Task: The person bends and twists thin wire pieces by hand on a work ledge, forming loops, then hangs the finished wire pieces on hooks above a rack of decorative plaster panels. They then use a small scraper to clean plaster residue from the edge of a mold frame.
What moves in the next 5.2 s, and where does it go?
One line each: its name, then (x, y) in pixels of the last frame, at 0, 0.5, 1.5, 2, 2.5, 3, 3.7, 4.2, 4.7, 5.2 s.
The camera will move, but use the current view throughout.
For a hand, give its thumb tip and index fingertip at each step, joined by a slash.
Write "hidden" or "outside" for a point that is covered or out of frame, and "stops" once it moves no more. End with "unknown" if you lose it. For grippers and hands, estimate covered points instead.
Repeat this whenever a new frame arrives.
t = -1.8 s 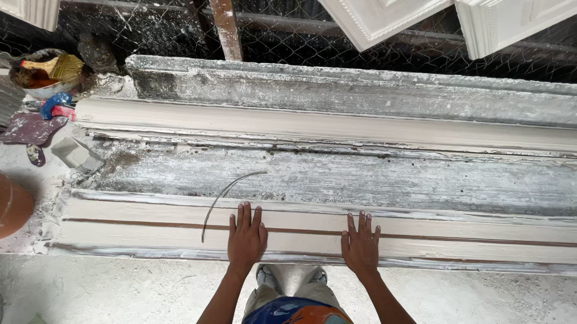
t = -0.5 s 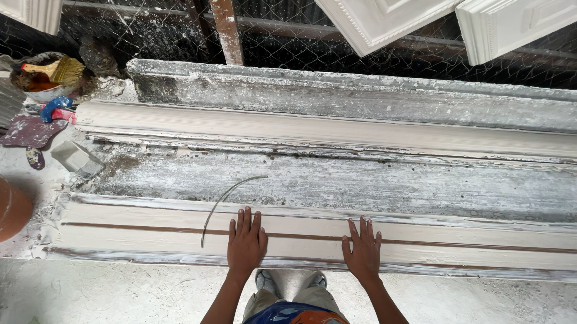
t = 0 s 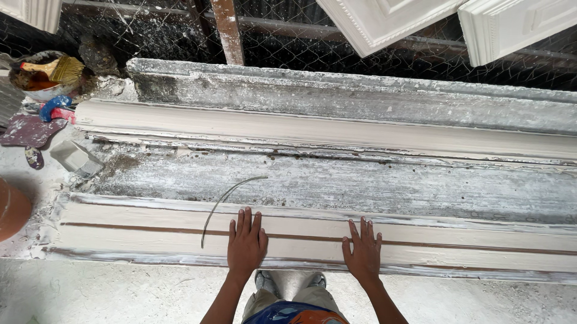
thin grey-green wire strip: (223, 197) (223, 197) (235, 204) (378, 211) (406, 201) (389, 198) (358, 220) (360, 234) (358, 219) (356, 212)
left hand: (262, 230)/(257, 213) (262, 231)/(257, 214) (269, 195)/(270, 192) (379, 215)/(373, 216) (408, 203)/(405, 196) (388, 202)/(388, 193) (358, 215)/(358, 213) (353, 222)/(353, 225) (356, 216)/(351, 209) (355, 211)/(350, 211)
right hand: (344, 238)/(351, 219) (345, 238)/(351, 220) (345, 243)/(350, 226) (381, 214)/(375, 214) (402, 210)/(398, 212) (385, 206)/(383, 208) (362, 218)/(355, 211) (357, 220)/(355, 220) (358, 212)/(356, 202) (355, 213)/(359, 209)

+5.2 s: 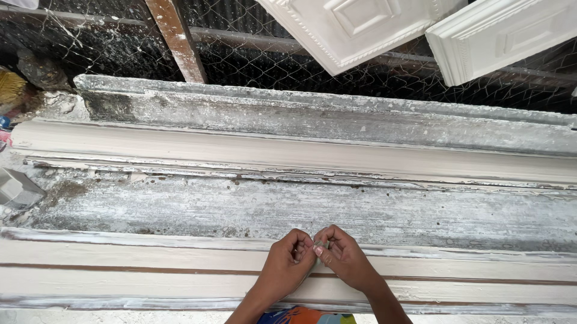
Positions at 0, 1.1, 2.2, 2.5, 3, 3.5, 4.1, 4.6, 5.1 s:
thin grey-green wire strip: (317, 252) (310, 276) (389, 237) (325, 262) (312, 258) (312, 261) (474, 217) (414, 218) (318, 242)
thin grey-green wire piece: hidden hidden (274, 233) (265, 218) stops
thin grey-green wire piece: hidden hidden hidden hidden hidden hidden (296, 210) (243, 217) (246, 217)
left hand: (315, 251)/(311, 250) (313, 249)/(306, 247) (237, 199)/(233, 194) (286, 217)/(287, 208) (310, 236)/(311, 233) (312, 238)/(306, 232) (233, 203)/(231, 205) (232, 200)/(220, 192) (312, 229)/(312, 222)
right hand: (318, 251)/(323, 246) (312, 248)/(313, 247) (471, 217)/(464, 220) (338, 239)/(333, 237) (321, 239)/(316, 235) (313, 239)/(312, 235) (511, 220)/(500, 229) (437, 208)/(435, 201) (322, 233)/(319, 230)

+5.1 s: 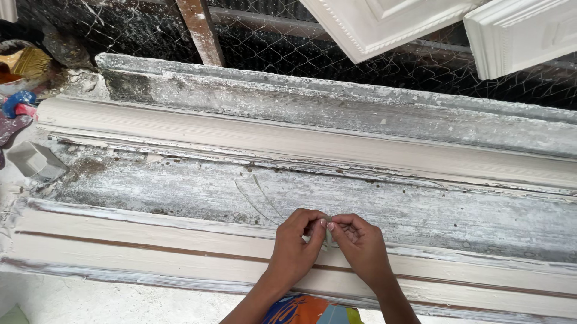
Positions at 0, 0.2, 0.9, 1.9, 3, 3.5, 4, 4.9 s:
thin grey-green wire strip: (328, 236) (329, 232) (406, 245) (326, 242) (334, 253) (333, 225) (340, 211) (334, 235)
thin grey-green wire piece: hidden hidden (266, 198) (277, 210) stops
left hand: (323, 222)/(323, 216) (326, 227)/(325, 219) (283, 202)/(286, 202) (318, 237)/(314, 234) (313, 248)/(322, 240) (318, 225)/(323, 228) (325, 242)/(321, 238) (329, 228)/(330, 232)
right hand: (332, 227)/(330, 223) (331, 227)/(330, 223) (415, 243)/(412, 242) (362, 203)/(354, 205) (326, 242)/(320, 242) (327, 233)/(317, 220) (332, 223)/(323, 219) (337, 235)/(339, 233)

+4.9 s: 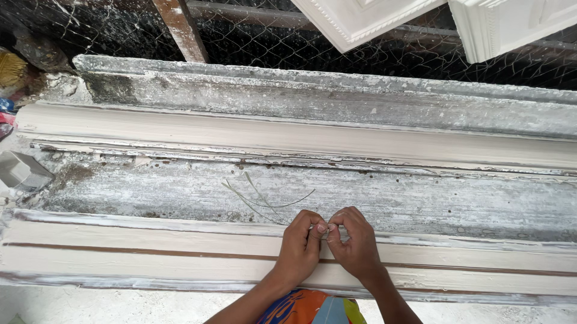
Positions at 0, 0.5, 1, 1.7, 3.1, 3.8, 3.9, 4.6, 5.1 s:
thin grey-green wire strip: (327, 229) (341, 226) (336, 220) (335, 223) (344, 241) (344, 231) (331, 239) (402, 245) (453, 237)
left hand: (321, 223)/(323, 226) (337, 221)/(333, 223) (329, 225)/(334, 219) (332, 222)/(330, 223) (319, 232)/(311, 249) (336, 243)/(343, 243) (319, 218)/(325, 214) (367, 224)/(366, 221) (429, 263)/(429, 267)
right hand: (331, 229)/(333, 226) (344, 227)/(351, 224) (341, 221)/(339, 217) (337, 225)/(339, 222) (362, 237)/(361, 248) (359, 229)/(358, 226) (338, 248)/(349, 247) (393, 249)/(395, 245) (418, 220)/(417, 220)

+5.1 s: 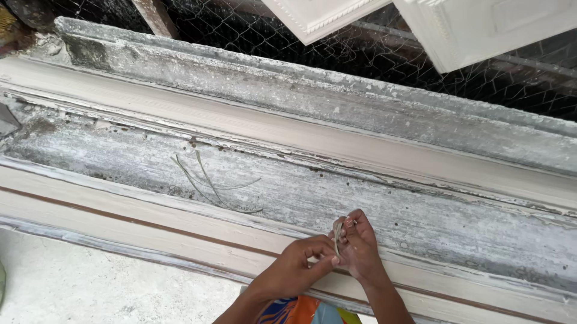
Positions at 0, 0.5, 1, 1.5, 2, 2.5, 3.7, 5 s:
thin grey-green wire strip: (338, 236) (333, 224) (318, 224) (320, 216) (324, 210) stops
thin grey-green wire piece: (215, 187) (215, 187) (215, 187) (215, 187) (290, 210) (330, 221) (333, 251) (330, 234)
left hand: (332, 265)/(332, 269) (313, 210)/(319, 212) (310, 215)/(307, 217) (274, 205)/(276, 196) (306, 227)/(309, 215) (316, 222)/(318, 222) (308, 232)/(320, 221) (322, 257)/(327, 250)
right hand: (349, 223)/(349, 224) (352, 228)/(353, 228) (333, 222)/(334, 224) (339, 209)/(336, 212) (332, 220)/(312, 228) (342, 210)/(334, 209) (323, 230)/(318, 226) (327, 242)/(323, 246)

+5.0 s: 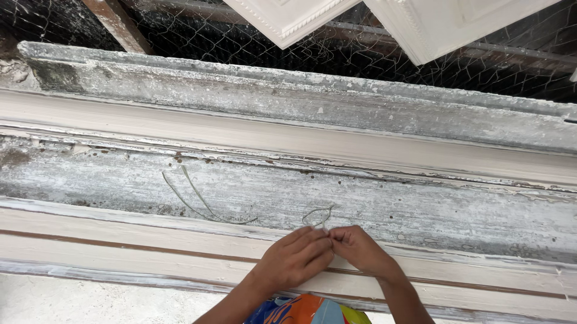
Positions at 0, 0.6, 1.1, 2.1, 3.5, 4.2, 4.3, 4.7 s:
thin grey-green wire piece: (328, 236) (323, 236) (330, 231) (317, 224) (325, 228) (314, 221) (322, 226) (311, 236)
left hand: (322, 260)/(326, 253) (317, 244)/(319, 240) (320, 228)/(317, 229) (312, 223)/(316, 227) (317, 228)/(320, 237) (299, 221)/(305, 219) (302, 228)/(309, 233) (302, 216)/(309, 214)
right hand: (326, 244)/(322, 248) (324, 240)/(324, 235) (330, 233)/(338, 230) (323, 232)/(319, 223) (338, 225)/(327, 227) (350, 222)/(339, 221) (351, 218)/(340, 216) (330, 254)/(338, 254)

